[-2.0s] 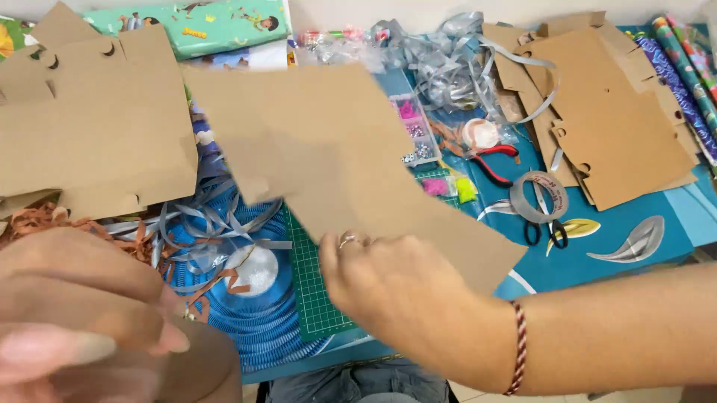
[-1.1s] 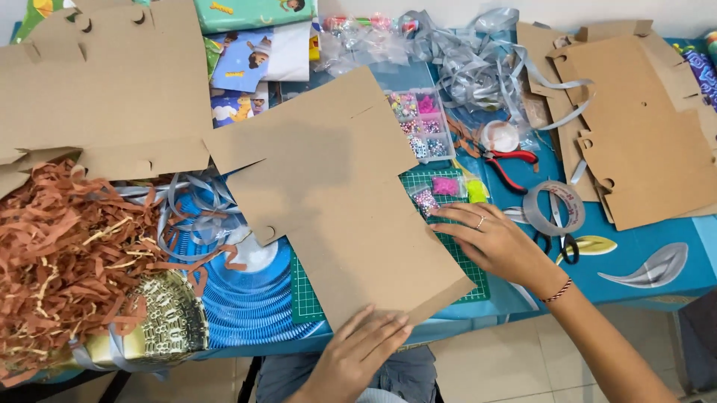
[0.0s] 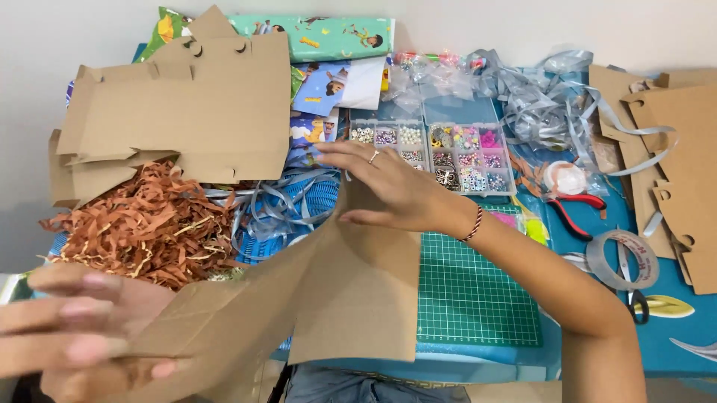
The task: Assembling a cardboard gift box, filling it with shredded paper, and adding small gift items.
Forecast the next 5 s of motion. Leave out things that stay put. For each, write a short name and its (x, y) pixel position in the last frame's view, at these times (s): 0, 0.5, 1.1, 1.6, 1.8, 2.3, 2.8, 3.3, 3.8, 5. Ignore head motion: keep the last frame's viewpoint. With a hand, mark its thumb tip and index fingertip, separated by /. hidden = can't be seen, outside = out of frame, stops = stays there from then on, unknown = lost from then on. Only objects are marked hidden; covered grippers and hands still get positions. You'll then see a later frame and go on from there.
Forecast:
brown cardboard gift box: (319, 297) (383, 254) (376, 245) (374, 241) (372, 235) (368, 237) (360, 234) (362, 237) (359, 233) (368, 228)
left hand: (144, 363)/(159, 355) (148, 252)/(136, 244) (435, 353)/(437, 343) (378, 310)/(372, 323) (389, 309)/(382, 327) (400, 321)/(391, 327) (404, 352)/(397, 293) (393, 362)/(397, 297) (392, 350)/(401, 287) (419, 251)/(395, 252)
right hand: (342, 219)/(328, 168) (457, 236)/(454, 211) (477, 332)/(463, 301) (442, 320)/(447, 319) (438, 333)/(433, 325) (424, 336)/(419, 333) (409, 340)/(407, 335) (397, 343)/(397, 340) (414, 337)/(412, 338) (429, 277)/(420, 277)

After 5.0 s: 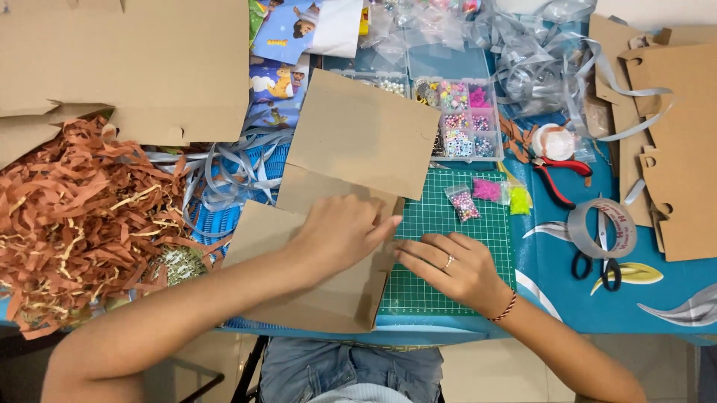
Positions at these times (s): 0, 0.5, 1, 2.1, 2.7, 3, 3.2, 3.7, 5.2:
brown cardboard gift box: (342, 201) (352, 212) (342, 229) (328, 246) (320, 211) (302, 203) (284, 218) (296, 232) (299, 228)
left hand: (398, 226)/(372, 226) (392, 233)/(391, 226) (378, 262)/(397, 244) (312, 192)/(280, 168) (272, 182)/(230, 133) (248, 226)/(179, 202) (222, 274)/(139, 301) (206, 284)/(129, 300) (373, 289)/(401, 271)
right hand: (408, 255)/(399, 254) (417, 255)/(420, 262) (403, 262)/(408, 267) (410, 268)/(386, 269) (352, 336)/(354, 315) (386, 323)/(386, 321) (411, 288)/(416, 288) (390, 286)/(384, 280) (404, 303)/(401, 307)

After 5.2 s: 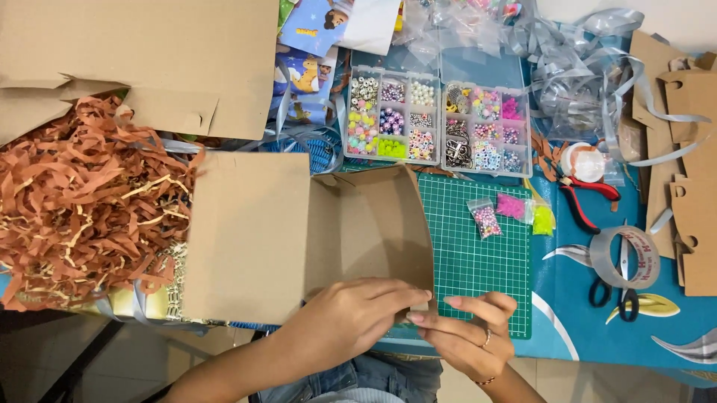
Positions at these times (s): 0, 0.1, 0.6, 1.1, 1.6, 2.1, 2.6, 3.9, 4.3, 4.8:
brown cardboard gift box: (319, 235) (321, 240) (320, 241) (315, 247) (319, 242) (322, 240) (323, 239) (332, 239) (342, 245) (348, 248)
left hand: (394, 308)/(426, 294) (395, 309)/(427, 290) (401, 297)/(431, 280) (399, 301)/(420, 300) (406, 299)/(420, 286) (412, 291)/(418, 280) (411, 294)/(419, 288) (342, 297)/(343, 293) (366, 293)/(365, 296) (378, 300)/(382, 297)
right hand: (424, 323)/(419, 327) (423, 313)/(420, 321) (431, 294)/(426, 308) (429, 299)/(420, 309) (435, 315)/(428, 325) (438, 309)/(435, 317) (440, 312)/(435, 316) (373, 304)/(366, 306) (372, 308)/(374, 311) (379, 305)/(382, 314)

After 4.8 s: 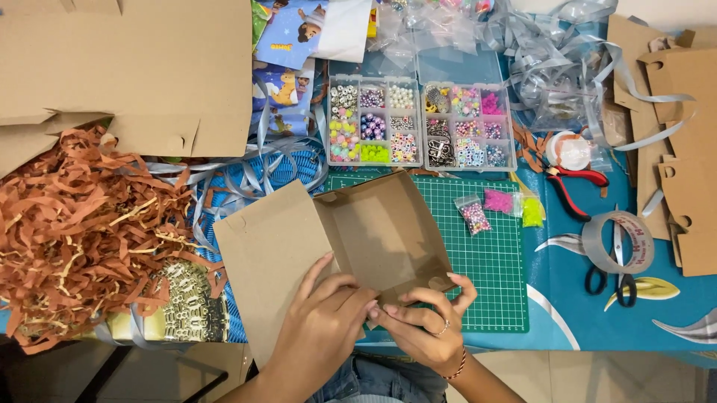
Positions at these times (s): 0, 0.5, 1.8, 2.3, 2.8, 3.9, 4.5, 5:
brown cardboard gift box: (336, 255) (327, 264) hidden (415, 260) (368, 256) (311, 233) (321, 225) (327, 226)
left hand: (369, 304)/(373, 301) (383, 329)/(376, 312) unknown
right hand: (371, 309)/(374, 317) (375, 315)/(380, 324) (486, 265)/(446, 250) (511, 183)/(529, 142) (485, 301)/(513, 264) (389, 300)/(399, 311) (397, 305)/(405, 300) (404, 320)/(411, 316)

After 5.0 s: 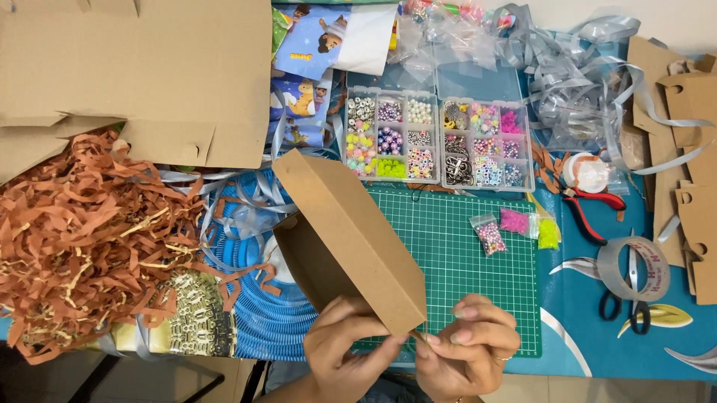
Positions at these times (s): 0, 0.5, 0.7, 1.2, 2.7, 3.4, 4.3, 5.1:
brown cardboard gift box: (345, 244) (347, 248) (347, 247) (338, 241) (396, 281) (427, 297) (441, 275) (436, 271)
left hand: (403, 326)/(395, 324) (401, 322)/(391, 322) (398, 320)/(391, 318) (394, 320)/(391, 325) (275, 296)/(222, 277) (357, 328)/(358, 326) (389, 342)/(381, 341) (393, 344)/(389, 344)
right hand: (423, 345)/(429, 340) (430, 347)/(430, 338) (424, 343)/(426, 338) (424, 314)/(425, 309) (501, 262)/(525, 252) (413, 384)/(404, 332) (408, 335)/(413, 323) (402, 330)/(402, 324)

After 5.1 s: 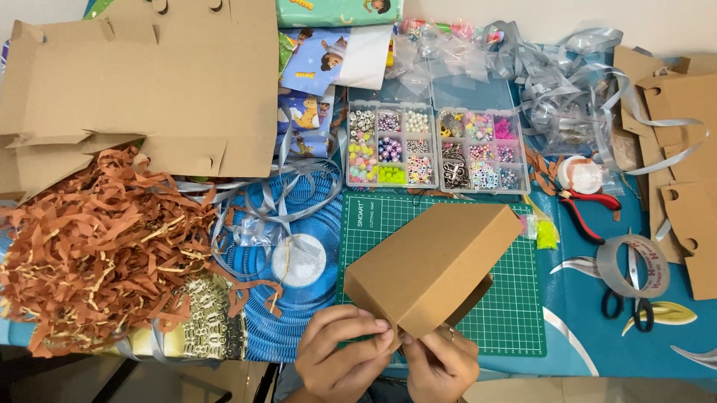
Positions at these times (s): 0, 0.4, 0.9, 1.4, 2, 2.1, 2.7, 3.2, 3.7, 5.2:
brown cardboard gift box: (435, 269) (424, 262) (407, 256) (402, 259) (426, 269) (424, 268) (419, 269) (414, 272) (399, 257) (381, 287)
bunch of rust-brown shredded paper: (106, 249) (106, 249) (106, 249) (106, 249) (106, 249) (106, 249) (106, 249) (106, 249) (106, 249) (45, 216)
left hand: (396, 337)/(391, 337) (383, 345)/(385, 325) (382, 332)/(375, 327) (380, 334)/(376, 335) (373, 324)/(373, 299) (381, 329)/(360, 290) (389, 362)/(386, 342) (405, 344)/(400, 329) (330, 216)/(290, 159) (100, 248)/(2, 224)
right hand: (405, 328)/(405, 322) (388, 358)/(397, 308) (396, 358)/(397, 314) (390, 389)/(396, 319) (380, 382)/(377, 322) (394, 383)/(384, 320) (404, 334)/(410, 331) (412, 316)/(409, 313) (445, 322)/(435, 317) (99, 219)/(56, 200)

